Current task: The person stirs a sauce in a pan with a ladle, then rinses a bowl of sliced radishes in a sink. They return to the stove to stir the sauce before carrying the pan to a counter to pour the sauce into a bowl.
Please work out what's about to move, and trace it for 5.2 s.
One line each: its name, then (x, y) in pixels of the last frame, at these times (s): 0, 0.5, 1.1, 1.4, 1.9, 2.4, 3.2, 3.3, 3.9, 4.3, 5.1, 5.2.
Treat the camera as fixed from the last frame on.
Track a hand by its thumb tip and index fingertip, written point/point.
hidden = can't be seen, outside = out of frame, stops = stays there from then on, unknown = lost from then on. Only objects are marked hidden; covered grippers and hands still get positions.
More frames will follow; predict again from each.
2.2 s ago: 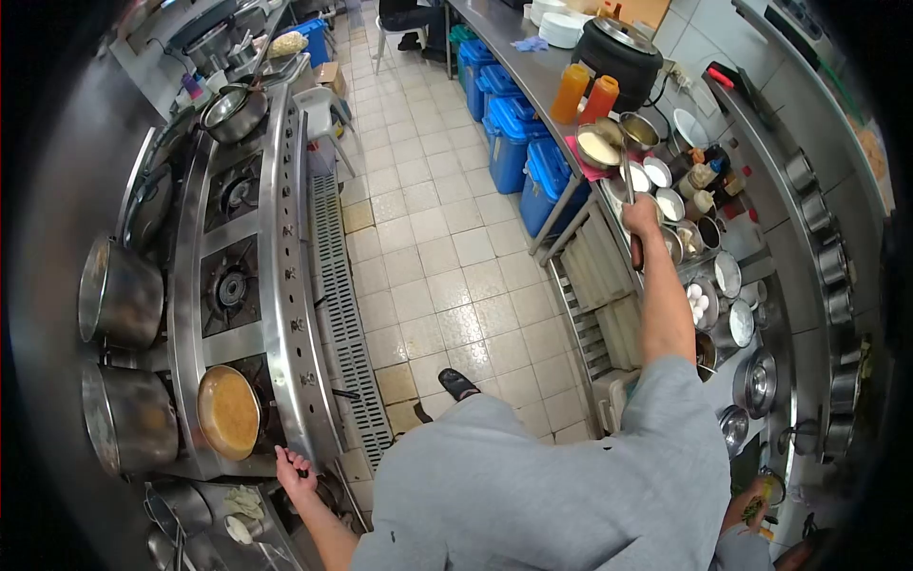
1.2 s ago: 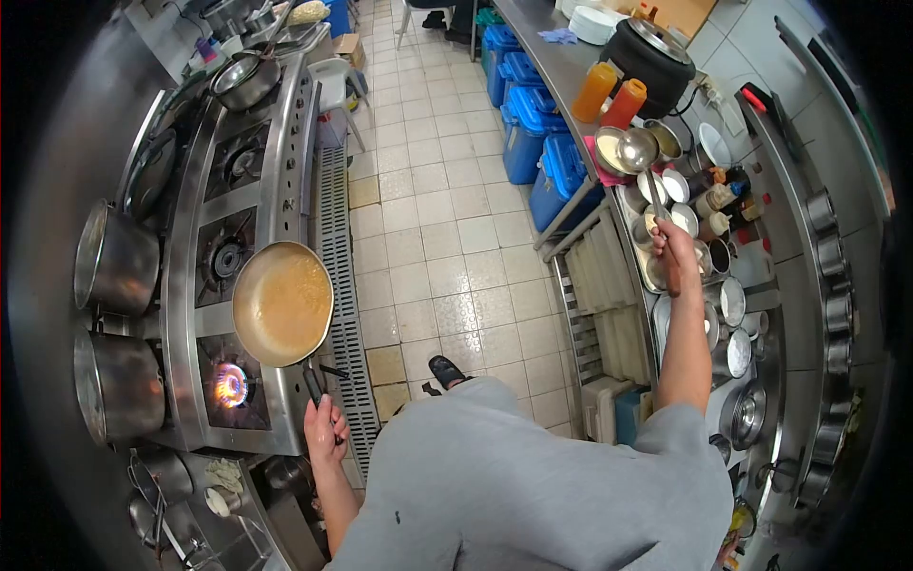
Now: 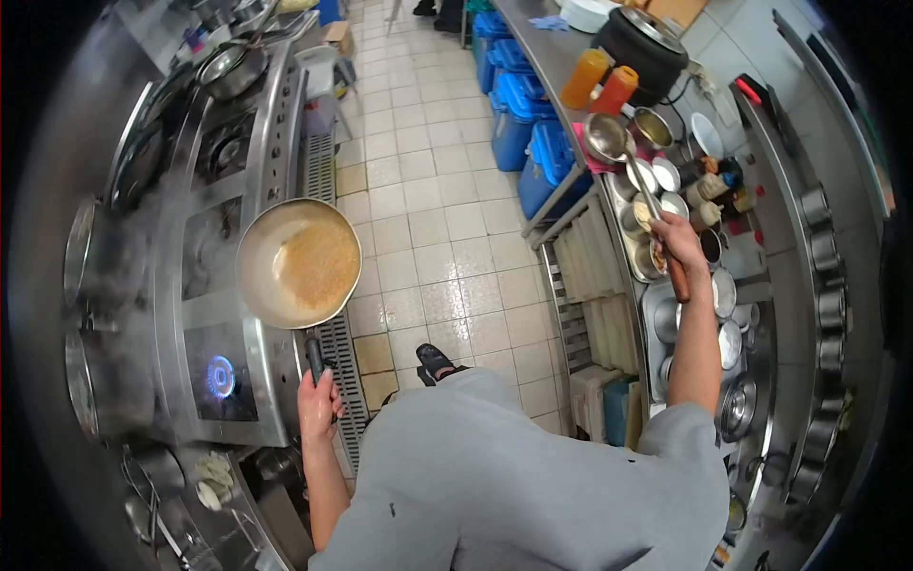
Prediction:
frying pan with black handle: (298, 264) (303, 267) (306, 276) (309, 273) (311, 272) (306, 278) (270, 290) (260, 297) (212, 385) (197, 409) (188, 400) (187, 401)
steel ladle with wooden handle: (648, 198) (640, 188) (651, 193) (654, 192) (653, 195) (659, 184) (506, 197) (414, 249) (280, 383) (238, 419) (213, 411) (211, 406)
left hand: (328, 368)/(327, 377) (328, 372)/(328, 381) (328, 380)/(326, 390) (329, 377)/(327, 387) (328, 377)/(328, 387) (328, 380)/(329, 388) (319, 381)/(320, 389) (314, 384)/(315, 394) (278, 438)/(284, 445) (254, 453)/(260, 457) (236, 436)/(243, 436) (233, 436)/(241, 435)
right hand: (651, 218)/(649, 221) (636, 200)/(636, 205) (651, 210)/(652, 214) (655, 208)/(655, 215) (659, 204)/(654, 208) (667, 198)/(655, 193) (547, 254)/(530, 230) (466, 296)/(447, 275) (307, 395)/(299, 381) (260, 431)/(260, 422) (224, 427)/(221, 413) (222, 421)/(223, 410)

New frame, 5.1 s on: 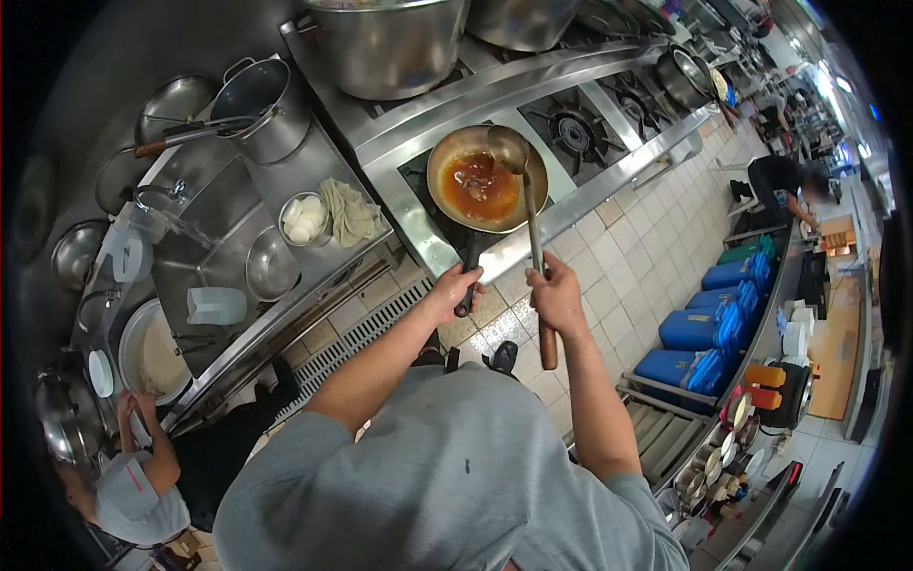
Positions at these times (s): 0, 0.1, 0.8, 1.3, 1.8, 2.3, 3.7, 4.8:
frying pan with black handle: (486, 180) (487, 179) (487, 180) (489, 184) (538, 190) (664, 265) (727, 351) (740, 355)
steel ladle with wooden handle: (535, 243) (542, 239) (511, 256) (524, 257) (596, 278) (648, 340) (736, 465) (731, 409)
left hand: (481, 264)/(479, 271) (480, 261)/(480, 269) (483, 264)/(479, 272) (481, 270)/(475, 275) (507, 285)/(500, 289) (618, 338)/(610, 339) (691, 389)/(688, 392) (704, 396)/(699, 395)
right hand: (529, 267)/(532, 252) (539, 265)/(540, 256) (514, 273)/(511, 283) (522, 283)/(521, 272) (582, 332)/(594, 306) (636, 381)/(649, 364) (729, 473)/(730, 471) (726, 429)/(723, 429)

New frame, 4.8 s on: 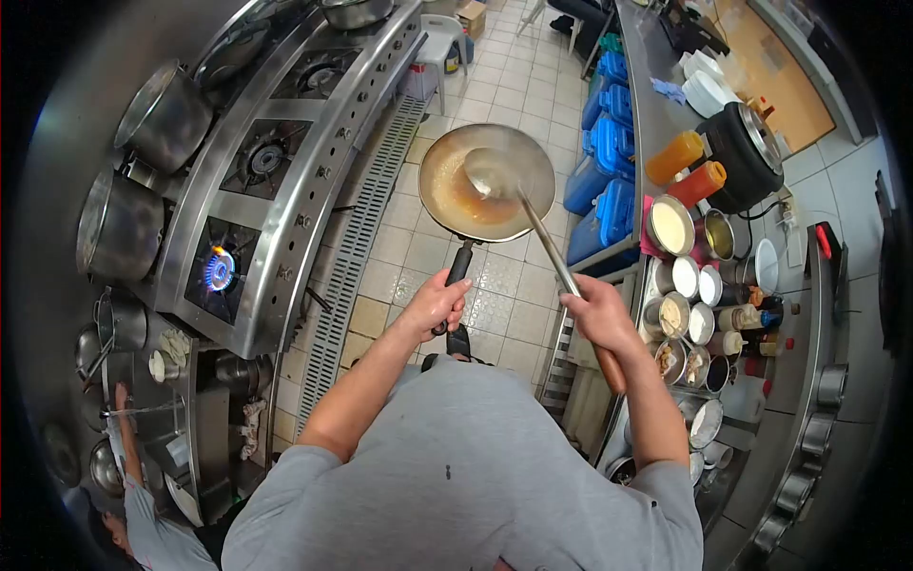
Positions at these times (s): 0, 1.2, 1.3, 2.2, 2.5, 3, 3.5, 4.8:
frying pan with black handle: (486, 183) (256, 261) (233, 269) (188, 267) (190, 262) (203, 218) (300, 108) (187, 268)
steel ladle with wooden handle: (552, 257) (322, 288) (281, 308) (204, 297) (221, 276) (252, 210) (337, 122) (219, 260)
left hand: (469, 279)/(461, 283) (289, 343)/(290, 348) (267, 345)/(268, 350) (216, 316)/(220, 319) (223, 305)/(227, 309) (231, 279)/(234, 284) (299, 173)/(296, 180) (223, 304)/(227, 309)
right hand: (567, 292)/(567, 293) (336, 312)/(344, 309) (294, 323)/(302, 330) (208, 314)/(215, 315) (223, 288)/(231, 284) (264, 228)/(267, 219) (340, 139)/(346, 143) (227, 270)/(229, 270)

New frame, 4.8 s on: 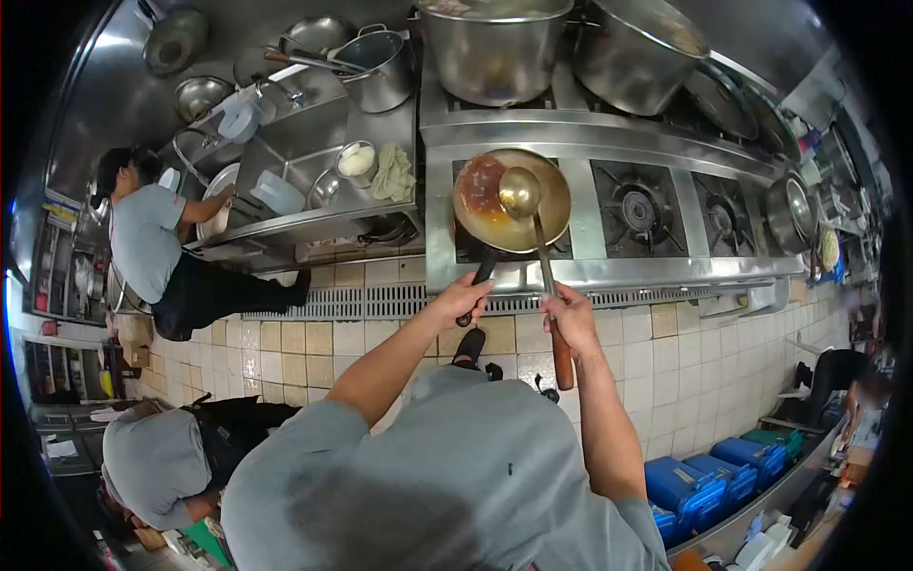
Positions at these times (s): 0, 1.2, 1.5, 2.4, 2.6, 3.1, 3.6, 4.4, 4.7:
frying pan with black handle: (511, 201) (509, 197) (527, 207) (780, 402) (789, 419) (819, 422) (833, 425) (835, 446) (832, 456)
steel ladle with wooden handle: (546, 271) (536, 279) (557, 293) (752, 459) (761, 453) (797, 435) (816, 437) (821, 453) (819, 462)
left hand: (491, 280)/(485, 284) (492, 281)/(486, 284) (498, 292)/(491, 292) (733, 423)/(729, 418) (754, 427)/(751, 423) (801, 414)/(800, 410) (819, 427)/(818, 426) (827, 444)/(826, 444) (826, 450)/(825, 449)
right hand: (542, 296)/(538, 289) (536, 295)/(536, 289) (555, 314)/(552, 309) (741, 470)/(738, 465) (762, 465)/(755, 463) (726, 519)/(722, 520) (777, 555)/(774, 553) (770, 558)/(768, 559) (779, 570)/(776, 570)

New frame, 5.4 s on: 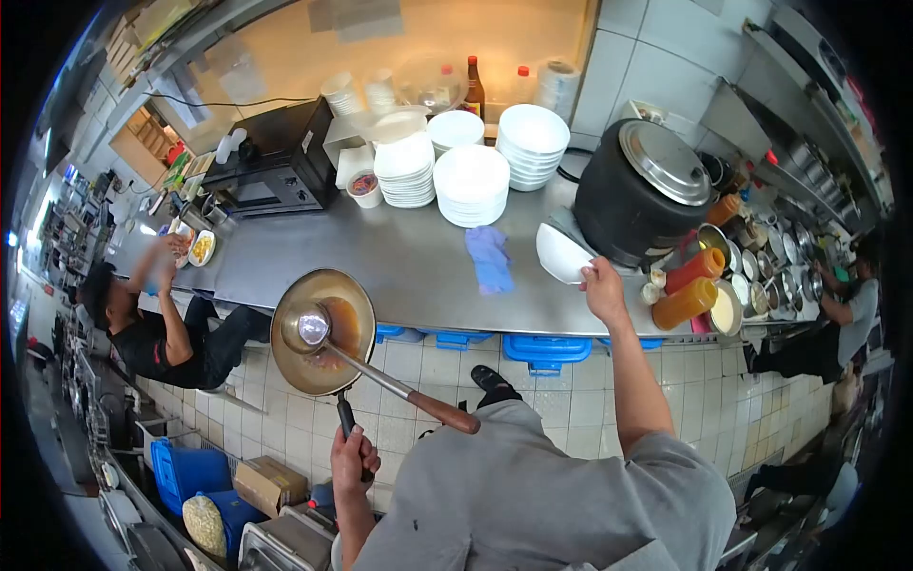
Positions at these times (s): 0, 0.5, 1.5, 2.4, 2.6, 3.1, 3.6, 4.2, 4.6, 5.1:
frying pan with black handle: (322, 333) (322, 312) (283, 336) (316, 309) (330, 310) (409, 332) (522, 288) (592, 261) (610, 251) (603, 236)
steel ladle with wooden handle: (379, 377) (383, 349) (347, 357) (377, 353) (384, 358) (452, 398) (582, 348) (643, 347) (659, 344) (658, 337)
small white bowl: (562, 256) (491, 156) (397, 125) (404, 123) (404, 123) (404, 123) (404, 123) (404, 123) hidden hidden
small white bowl: (455, 128) (455, 128) (455, 128) (514, 144) (537, 237) (580, 283) stops
clear plastic lid: (398, 126) (398, 126) (345, 112) (349, 123) stops
left hand: (357, 425)/(356, 431) (366, 400)/(367, 407) (353, 409)/(358, 414) (358, 398)/(360, 404) (361, 403)/(362, 411) (405, 433)/(400, 438) (512, 396)/(501, 402) (572, 368)/(562, 373) (588, 359)/(577, 366) (573, 357)/(558, 358)
right hand: (586, 264)/(587, 265) (517, 167)/(518, 163) (414, 116)/(411, 113) (538, 114)/(534, 134) (537, 236)/(550, 239) (570, 318)/(579, 308) (607, 398)/(605, 368) (657, 398)/(656, 367) (669, 396)/(670, 364) (667, 391)/(667, 360)

